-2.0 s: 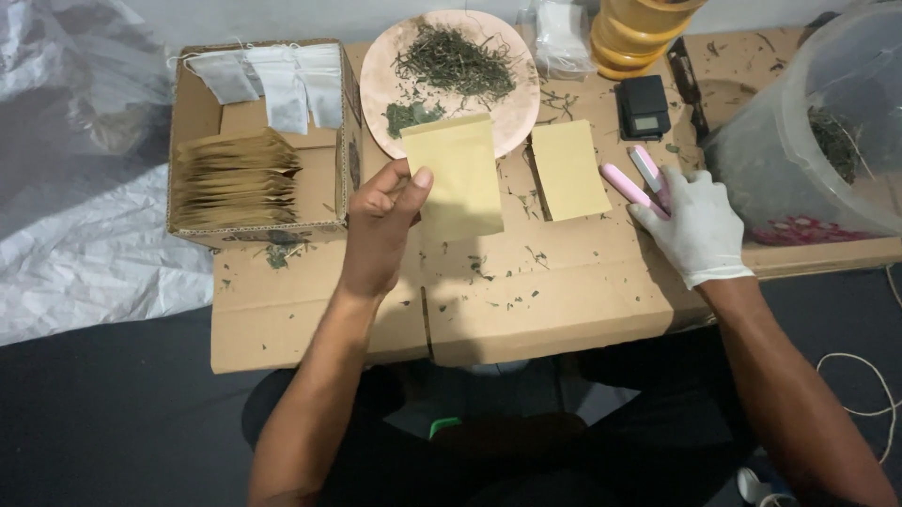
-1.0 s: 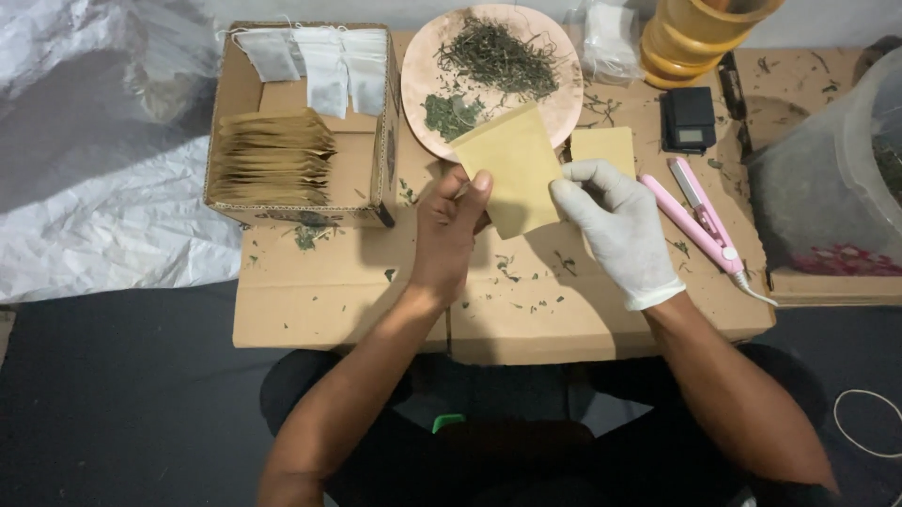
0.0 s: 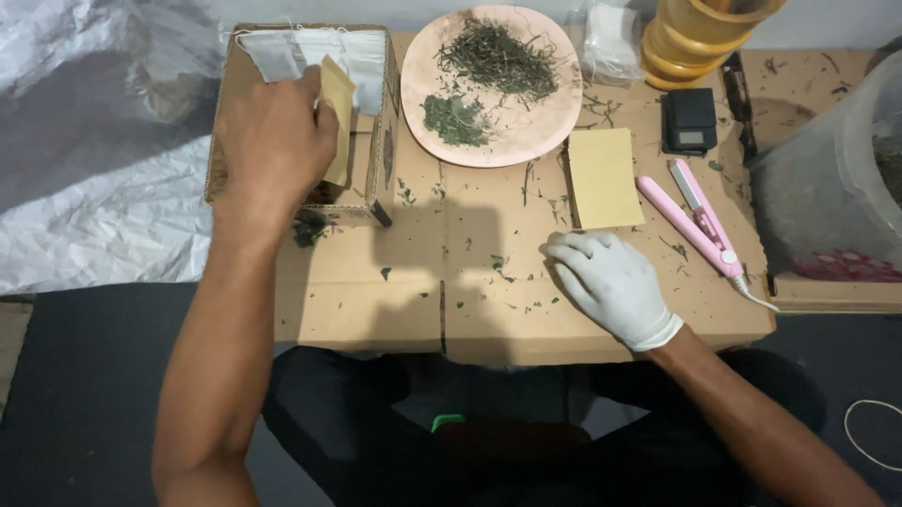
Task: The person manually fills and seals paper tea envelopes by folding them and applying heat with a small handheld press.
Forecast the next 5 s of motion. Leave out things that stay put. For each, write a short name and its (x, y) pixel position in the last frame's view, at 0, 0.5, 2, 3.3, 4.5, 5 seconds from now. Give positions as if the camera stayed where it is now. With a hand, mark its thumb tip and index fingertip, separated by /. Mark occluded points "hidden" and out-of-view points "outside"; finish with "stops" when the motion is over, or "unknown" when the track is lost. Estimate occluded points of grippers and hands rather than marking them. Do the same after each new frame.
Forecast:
sealed kraft paper envelope: (337, 121) (362, 127) (367, 141) (360, 153) hidden hidden
left hand: (321, 105)/(317, 92) (352, 136)/(349, 117) (363, 148)/(361, 130) (363, 151)/(362, 135) (235, 44)/(235, 40) (264, 51)/(254, 21)
right hand: (553, 263)/(546, 249) (551, 266)/(546, 255) (539, 260)/(535, 249) (521, 255)/(517, 245) (521, 251)/(515, 241) (519, 249)/(515, 237)

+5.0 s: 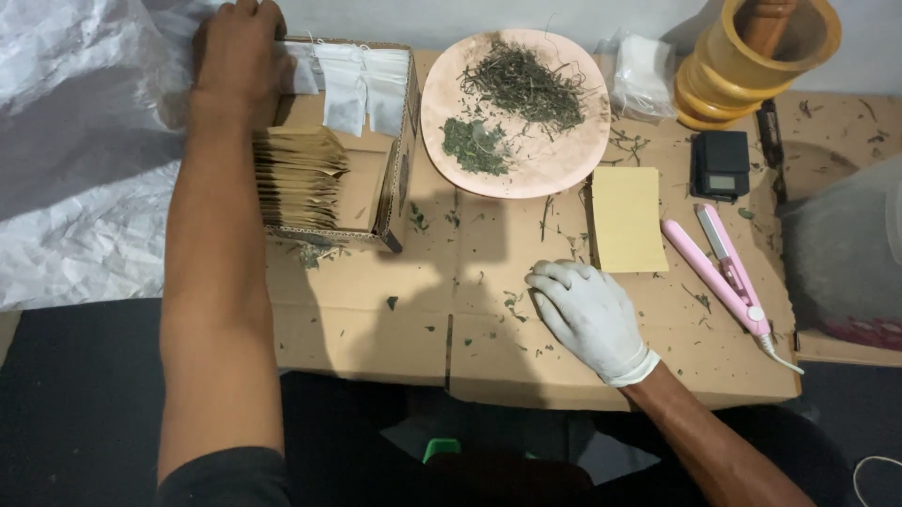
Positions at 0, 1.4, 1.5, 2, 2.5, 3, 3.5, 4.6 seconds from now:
white tea bag with string: (299, 68) (335, 45) (341, 41) (550, 267) (603, 274) (572, 256) (533, 286) (470, 281)
right hand: (534, 292)/(530, 279) (535, 294)/(530, 284) (535, 295)/(530, 284) (571, 248)/(579, 193) (590, 232)/(589, 236) (576, 228)/(577, 233) (544, 265)/(544, 262) (679, 272)/(730, 275)

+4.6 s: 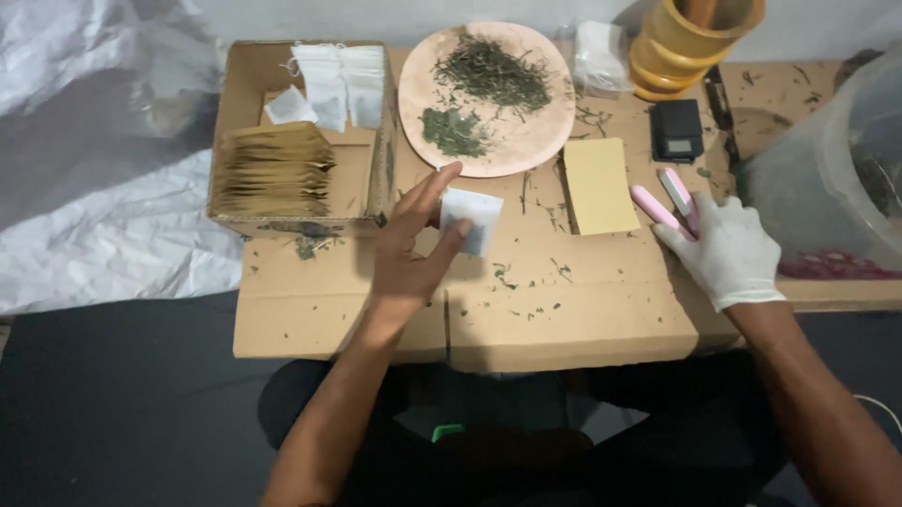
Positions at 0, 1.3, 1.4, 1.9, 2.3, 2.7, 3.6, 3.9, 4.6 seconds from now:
pink handheld heat press: (679, 218) (543, 250) (541, 250) (538, 245) (537, 241) (520, 230) (514, 235) stops
white tea bag with string: (469, 221) (507, 263) (508, 263) (509, 263) (508, 261) (499, 250) hidden hidden hidden
left hand: (465, 222)/(453, 170) (508, 259)/(507, 206) (508, 259)/(508, 208) (510, 262)/(505, 209) (509, 259)/(503, 204) (497, 249)/(485, 191) (506, 229)/(498, 189) (511, 237)/(493, 189) (512, 239)/(488, 184)
right hand: (653, 227)/(699, 225) (540, 274)/(535, 229) (537, 273)/(530, 228) (538, 265)/(528, 225) (535, 257)/(526, 222) (528, 245)/(520, 212) (514, 251)/(516, 225) (513, 249)/(512, 224) (510, 252)/(505, 225)

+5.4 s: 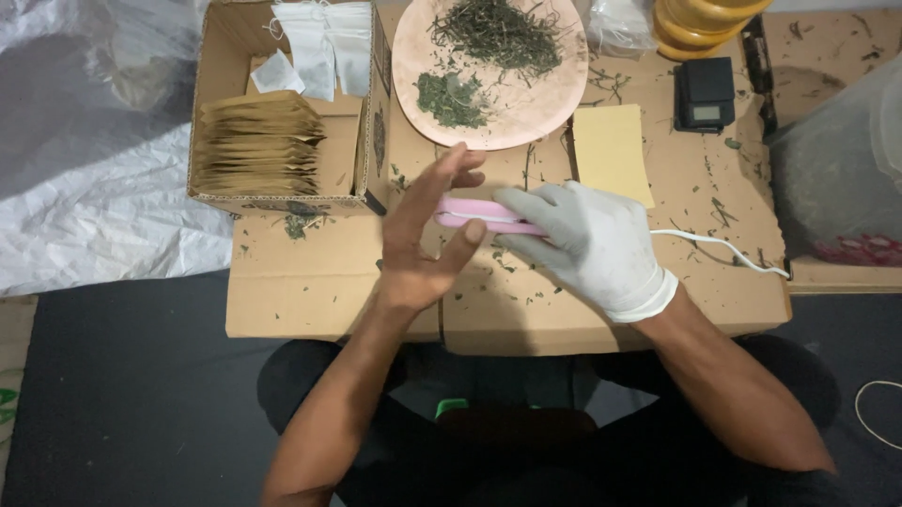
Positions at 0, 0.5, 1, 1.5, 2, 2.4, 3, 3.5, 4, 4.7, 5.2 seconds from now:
pink handheld heat press: (493, 217) (520, 191) (518, 194) (522, 191) (525, 190) (525, 188) (524, 187) (515, 197) (509, 197) (509, 196) (496, 207)
left hand: (485, 223)/(460, 144) (483, 215)/(457, 149) (487, 207)/(491, 200) (463, 194)/(480, 185) (490, 211)/(488, 187) (486, 208)/(495, 197) (487, 205)/(496, 197) (480, 196)/(485, 184) (478, 198)/(479, 185) (475, 209)/(483, 186) (498, 220)/(485, 175)
right hand: (501, 235)/(498, 204) (523, 218)/(520, 177) (522, 214)/(512, 190) (531, 199)/(514, 199) (530, 195)/(518, 208) (536, 194)/(519, 200) (532, 190)/(514, 196) (510, 218)/(513, 179) (513, 215)/(522, 184) (518, 214)/(521, 186) (504, 224)/(500, 190)

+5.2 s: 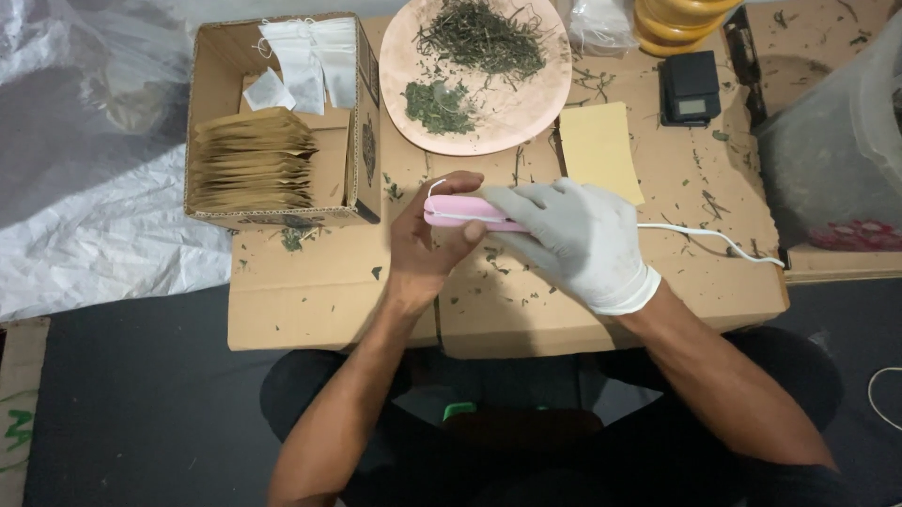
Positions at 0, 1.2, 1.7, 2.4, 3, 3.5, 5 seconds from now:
pink handheld heat press: (483, 213) (482, 214) (486, 211) (489, 207) (498, 201) (509, 201) (513, 195)
left hand: (485, 226)/(472, 182) (492, 222)/(475, 185) (466, 207)/(454, 179) (446, 199)/(439, 174) (409, 190)/(441, 177) (468, 208)/(469, 203) (476, 210)/(485, 203)
right hand: (492, 230)/(486, 196) (491, 231)/(483, 195) (499, 224)/(487, 192) (506, 222)/(496, 190) (497, 225)/(501, 186) (509, 215)/(496, 197) (523, 205)/(512, 211)

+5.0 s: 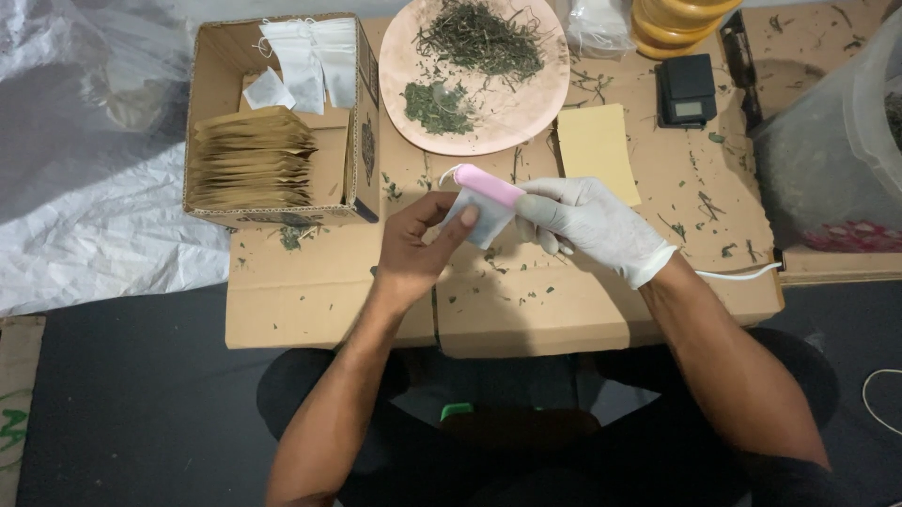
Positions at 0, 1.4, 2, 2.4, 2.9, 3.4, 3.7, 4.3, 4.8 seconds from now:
pink handheld heat press: (509, 196) (687, 181) (684, 185) (682, 185) (682, 188) (700, 197) stops
white tea bag with string: (479, 217) (461, 195) (445, 188) (437, 184) (434, 181) (433, 181) (436, 179) (467, 206) (499, 238)
empty kraft paper envelope: (596, 152) (596, 152) (596, 152) (596, 152) (596, 152) (594, 161) (597, 164) (601, 153) (517, 226)
left hand: (472, 210)/(482, 203) (452, 204)/(455, 186) (439, 192)/(438, 184) (431, 189)/(431, 180) (431, 184)/(431, 178) (426, 186)/(427, 178) (428, 187)/(428, 178) (460, 214)/(458, 205) (496, 242)/(498, 225)
right hand: (519, 205)/(508, 211) (670, 205)/(695, 170) (667, 199)/(701, 172) (663, 198)/(703, 162) (638, 205)/(653, 159) (606, 218)/(591, 164) (610, 222)/(597, 176) (635, 146)/(625, 134) (538, 203)/(540, 208)

